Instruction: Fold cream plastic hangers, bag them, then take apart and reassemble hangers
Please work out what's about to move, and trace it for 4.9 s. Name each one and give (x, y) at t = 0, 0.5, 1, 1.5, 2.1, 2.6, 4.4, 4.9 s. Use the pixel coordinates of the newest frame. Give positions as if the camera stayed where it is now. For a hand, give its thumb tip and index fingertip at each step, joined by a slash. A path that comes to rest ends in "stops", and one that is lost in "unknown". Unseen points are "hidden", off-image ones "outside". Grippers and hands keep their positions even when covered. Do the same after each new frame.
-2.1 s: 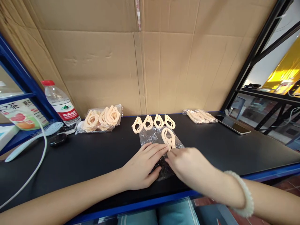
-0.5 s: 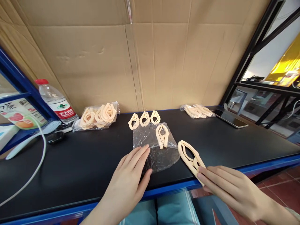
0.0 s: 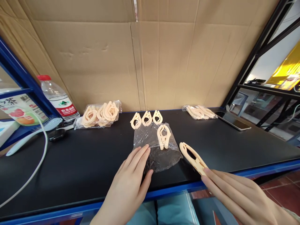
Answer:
clear plastic bag: (157, 147) (157, 146) (151, 144) (152, 144) (155, 152) (156, 152) (155, 151) (151, 149)
cream folding hanger: (194, 159) (164, 149) (140, 141) (143, 136) (138, 142) stops
cream folding hanger: (157, 117) (157, 117) (157, 117) (157, 117) (157, 117) (165, 122) (164, 179) (160, 138)
left hand: (150, 170)/(152, 149) (146, 175)/(153, 149) (143, 176)/(146, 147) (146, 174)/(149, 147) (146, 175)/(150, 153) (150, 187)/(154, 168) (146, 174)/(156, 152) (143, 178)/(155, 151)

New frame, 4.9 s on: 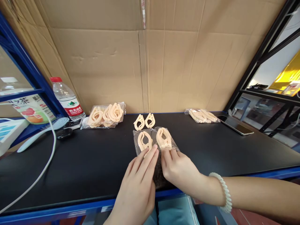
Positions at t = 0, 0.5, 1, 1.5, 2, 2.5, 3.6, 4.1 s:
clear plastic bag: (156, 150) (160, 156) (161, 156) (162, 155) (161, 154) (161, 152) (151, 146) (159, 157)
cream folding hanger: (150, 121) (150, 121) (152, 121) (181, 134) (197, 165) (177, 179) (142, 143) (142, 143)
left hand: (147, 177)/(160, 152) (150, 177)/(163, 161) (150, 177)/(160, 165) (151, 175)/(162, 162) (151, 175)/(162, 158) (151, 176)/(161, 154) (149, 177)/(157, 155) (152, 178)/(161, 163)
right hand: (166, 158)/(163, 152) (179, 129)/(172, 127) (164, 118)/(153, 117) (197, 146)/(185, 141) (222, 201)/(199, 183) outside/(183, 217) (157, 165)/(160, 170) (147, 120)/(138, 120)

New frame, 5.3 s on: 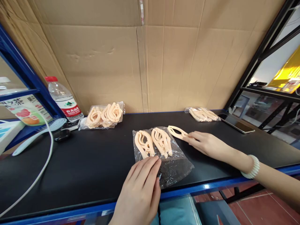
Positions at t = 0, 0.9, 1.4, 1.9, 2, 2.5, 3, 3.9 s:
clear plastic bag: (162, 156) (161, 153) (153, 145) (159, 160) (159, 160) (157, 154) (155, 153) (174, 176)
cream folding hanger: (162, 142) (162, 142) (162, 142) (162, 142) (162, 142) (166, 149) (164, 148) (186, 168)
cream folding hanger: (145, 144) (145, 144) (145, 144) (145, 144) (145, 144) (143, 154) (142, 154) (158, 180)
cream folding hanger: (179, 133) (166, 136) (156, 139) (156, 142) (156, 142) (159, 149) (157, 149) (176, 170)
left hand: (155, 177)/(162, 161) (154, 177)/(161, 153) (149, 181)/(159, 154) (131, 189)/(148, 176) (133, 185)/(146, 178) (133, 168)/(131, 168) (136, 171)/(143, 172) (151, 202)/(156, 206)

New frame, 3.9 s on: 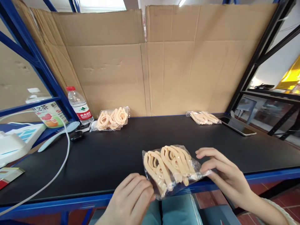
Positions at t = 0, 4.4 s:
clear plastic bag: (172, 170) (155, 135)
cream folding hanger: (157, 171) (152, 136)
left hand: (151, 189)/(155, 193) (144, 149)/(151, 129)

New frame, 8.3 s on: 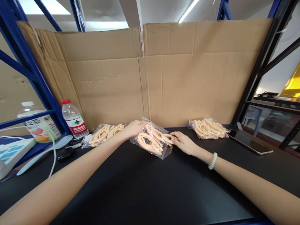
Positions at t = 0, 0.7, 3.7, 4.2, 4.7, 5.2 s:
clear plastic bag: (153, 139) (158, 131) (105, 128) stops
cream folding hanger: hidden hidden (143, 136) (143, 136) (143, 136) (141, 130)
cream folding hanger: hidden hidden (144, 154) (144, 154) (150, 151) (158, 137)
cream folding hanger: hidden hidden (158, 138) (158, 138) (158, 138) (156, 129)
cream folding hanger: (150, 144) hidden (162, 153) (162, 153) (164, 151) (166, 135)
cream folding hanger: hidden hidden (177, 144) (177, 144) (177, 144) (168, 129)
left hand: (146, 122)/(145, 131) (156, 113)/(151, 121) unknown

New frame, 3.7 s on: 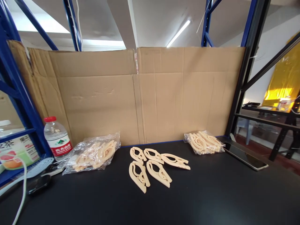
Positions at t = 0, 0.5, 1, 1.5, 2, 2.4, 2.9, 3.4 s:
cream folding hanger: (138, 154) (138, 154) (138, 154) (136, 147) stops
cream folding hanger: (139, 176) (139, 176) (146, 171) (155, 153) (153, 155) (155, 170) (153, 184) (146, 183)
cream folding hanger: (154, 156) (154, 156) (154, 156) (153, 146) stops
cream folding hanger: (159, 173) (159, 173) (162, 171) (163, 151) (168, 151) stops
cream folding hanger: (175, 161) (175, 161) (175, 161) (165, 145) (168, 144) stops

